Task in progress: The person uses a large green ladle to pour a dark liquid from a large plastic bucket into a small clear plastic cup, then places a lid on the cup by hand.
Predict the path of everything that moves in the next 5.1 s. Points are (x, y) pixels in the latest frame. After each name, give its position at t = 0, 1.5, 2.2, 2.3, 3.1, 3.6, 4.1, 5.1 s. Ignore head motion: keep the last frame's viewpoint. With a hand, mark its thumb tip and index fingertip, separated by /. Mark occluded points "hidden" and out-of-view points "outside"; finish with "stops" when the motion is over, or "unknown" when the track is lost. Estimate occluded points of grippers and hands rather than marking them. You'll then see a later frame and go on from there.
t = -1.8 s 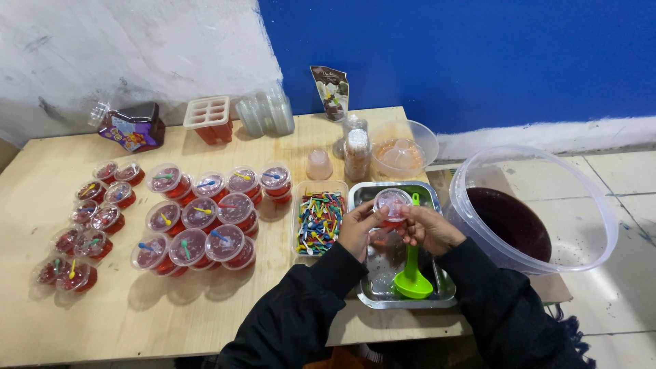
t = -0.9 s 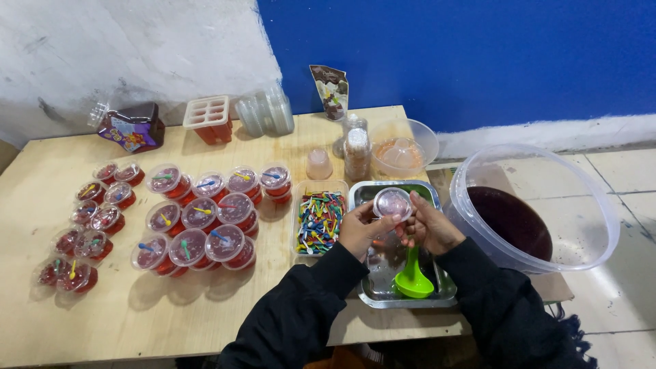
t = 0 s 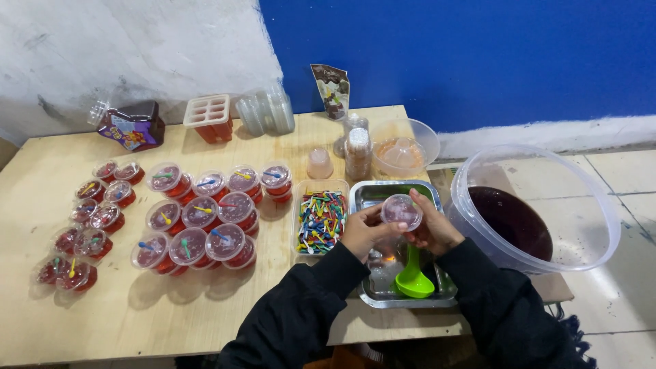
left hand: (407, 225)/(394, 201) (397, 205)/(398, 198) (407, 220)/(396, 202) (407, 220)/(396, 202) (411, 223)/(394, 206) (406, 224)/(377, 193) (398, 233)/(382, 203) (326, 219)/(324, 215)
right hand: (410, 189)/(396, 222) (413, 187)/(402, 218) (409, 188)/(404, 215) (409, 187)/(403, 215) (403, 193)/(401, 220) (405, 196)/(403, 196) (402, 204)/(401, 207) (341, 214)/(339, 210)

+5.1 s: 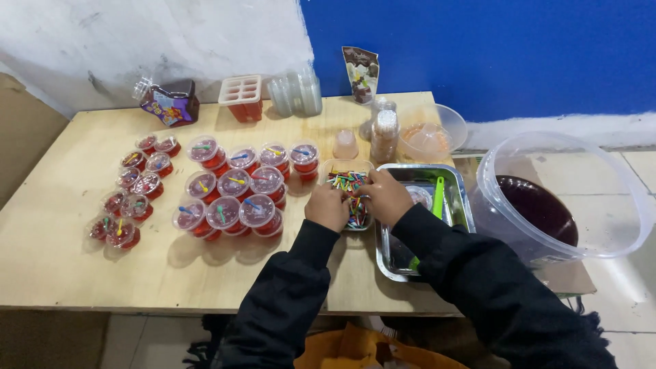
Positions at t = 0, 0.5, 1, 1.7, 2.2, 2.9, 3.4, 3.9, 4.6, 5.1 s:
lidded clear cup of red liquid: (418, 198) (418, 198) (418, 198) (418, 198) (418, 198) (418, 198) (418, 198) (415, 202) (402, 191) (338, 184)
small yellow plastic spoon: hidden hidden hidden hidden hidden (420, 197) (416, 198) (416, 199) (404, 187) (339, 181)
left hand: (347, 203)/(345, 199) (346, 207)/(343, 201) (353, 200)/(352, 193) (415, 197)/(413, 195) (414, 200)/(412, 197) (409, 197)/(410, 192) (405, 196)/(406, 190) (401, 197)/(402, 190) (386, 189)/(386, 174) (322, 186)/(322, 173)
right hand: (362, 199)/(360, 195) (351, 201)/(354, 198) (362, 188)/(366, 184) (427, 191)/(428, 190) (425, 195)/(428, 193) (425, 194)/(428, 192) (425, 194)/(428, 191) (429, 189)/(427, 186) (415, 180)/(414, 179) (348, 171)/(348, 169)

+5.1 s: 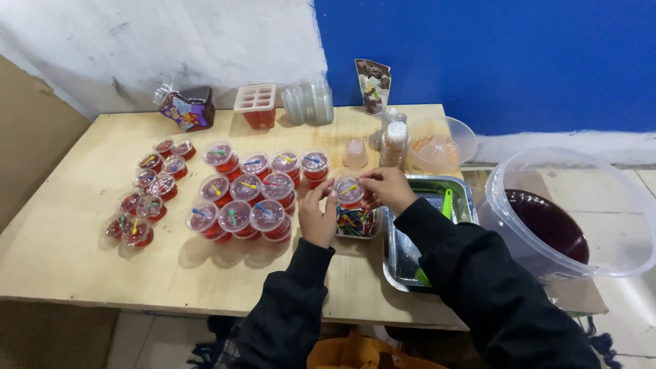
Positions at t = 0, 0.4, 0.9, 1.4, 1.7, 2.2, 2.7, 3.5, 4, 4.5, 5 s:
green ladle: (447, 207) (447, 207) (447, 207) (447, 207) (447, 207) (447, 207) (447, 207) (447, 207) (447, 207) (447, 207) (438, 251)
lidded clear cup of red liquid: (348, 193) (342, 193) (329, 189) (312, 196) stops
small yellow plastic spoon: (350, 190) (343, 190) (331, 186) (313, 193) (313, 196) (310, 196) hidden hidden (310, 197) stops
small clear plastic cup: (355, 152) (355, 152) (355, 152) (355, 152) (355, 152) (355, 152) (355, 152) (356, 145) (357, 140) (405, 176) (417, 199)
left hand: (333, 194)/(333, 181) (328, 196)/(323, 179) (320, 202)/(302, 184) (322, 212)/(303, 199) (322, 212)/(303, 200) (323, 214)/(302, 197) (341, 203)/(322, 179) (350, 121)/(341, 134) (339, 126)/(338, 129) (428, 184)/(386, 161) (433, 212)/(408, 166)
right hand: (359, 180)/(358, 178) (349, 181)/(349, 177) (338, 180)/(337, 175) (320, 187)/(322, 184) (318, 191)/(322, 187) (315, 187)/(320, 185) (344, 167)/(342, 165) (358, 154)/(355, 132) (368, 142)/(369, 113) (438, 179)/(433, 157) (438, 222)/(444, 200)

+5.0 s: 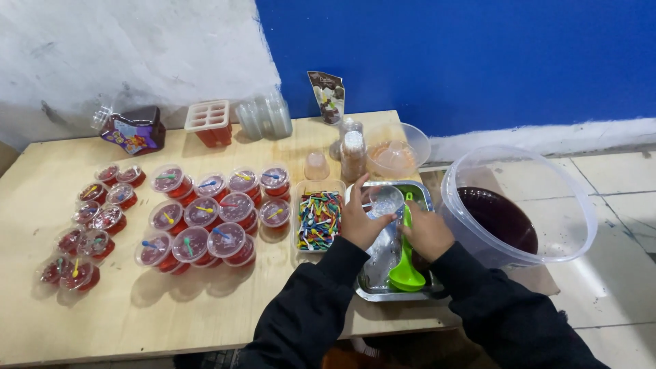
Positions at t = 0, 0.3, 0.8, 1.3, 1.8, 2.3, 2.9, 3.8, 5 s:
green ladle: (406, 253) (405, 246) (445, 189) (530, 158) (490, 172) (484, 180) (509, 210) (499, 185) (502, 187)
small clear plastic cup: (382, 203) (380, 200) (375, 180) (435, 183) (437, 187) (439, 189) (442, 189) (443, 189) (439, 184)
left hand: (396, 217)/(368, 173) (393, 215)/(366, 173) (391, 197)/(358, 161) (454, 202)/(432, 161) (454, 208)/(437, 167) (454, 211)/(439, 169) (455, 212)/(441, 169) (456, 211)/(442, 169) (455, 205)/(436, 163)
right hand: (403, 224)/(406, 203) (397, 220)/(408, 187) (460, 167)/(456, 167) (557, 124)/(542, 137) (497, 152)/(497, 152) (492, 174)/(494, 171) (494, 205)/(500, 207) (500, 177)/(500, 172) (500, 176)/(500, 174)

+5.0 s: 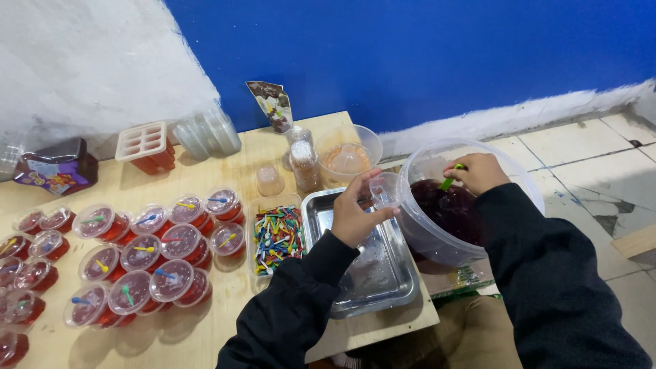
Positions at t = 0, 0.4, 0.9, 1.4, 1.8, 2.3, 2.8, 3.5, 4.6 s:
green ladle: (448, 182) (456, 210) (428, 183) (461, 196) (440, 203) (444, 181) (455, 214) (449, 184) (443, 179)
right hand: (447, 171)/(447, 168) (442, 196)/(449, 202) (438, 166)/(438, 164) (447, 183)/(452, 185) (434, 181)/(435, 190) (445, 168)/(446, 165) (439, 192)/(445, 201) (446, 174)/(447, 168) (446, 167)/(445, 164)

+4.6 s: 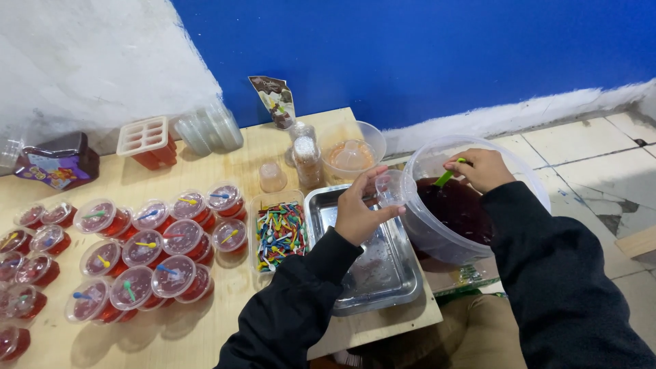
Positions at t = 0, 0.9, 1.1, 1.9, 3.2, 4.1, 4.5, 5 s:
green ladle: (445, 177) (435, 185) (437, 177) (455, 189) (459, 135) (431, 145) (472, 135) (467, 165)
small clear plastic cup: (391, 189) (391, 187) (391, 187) (390, 183) (388, 179) (379, 173) (393, 183) (396, 185)
left hand: (407, 211)/(385, 168) (407, 211)/(385, 167) (407, 212)/(385, 168) (406, 205)/(383, 165) (400, 195)/(378, 158) (392, 187)/(364, 151) (406, 199)/(386, 164) (409, 202)/(391, 167)
right hand: (447, 165)/(447, 162) (441, 162)/(441, 167) (445, 158)/(445, 160) (455, 155)/(457, 168) (535, 77)/(512, 104) (513, 118)/(485, 130) (568, 105)/(533, 119) (499, 132)/(496, 137)

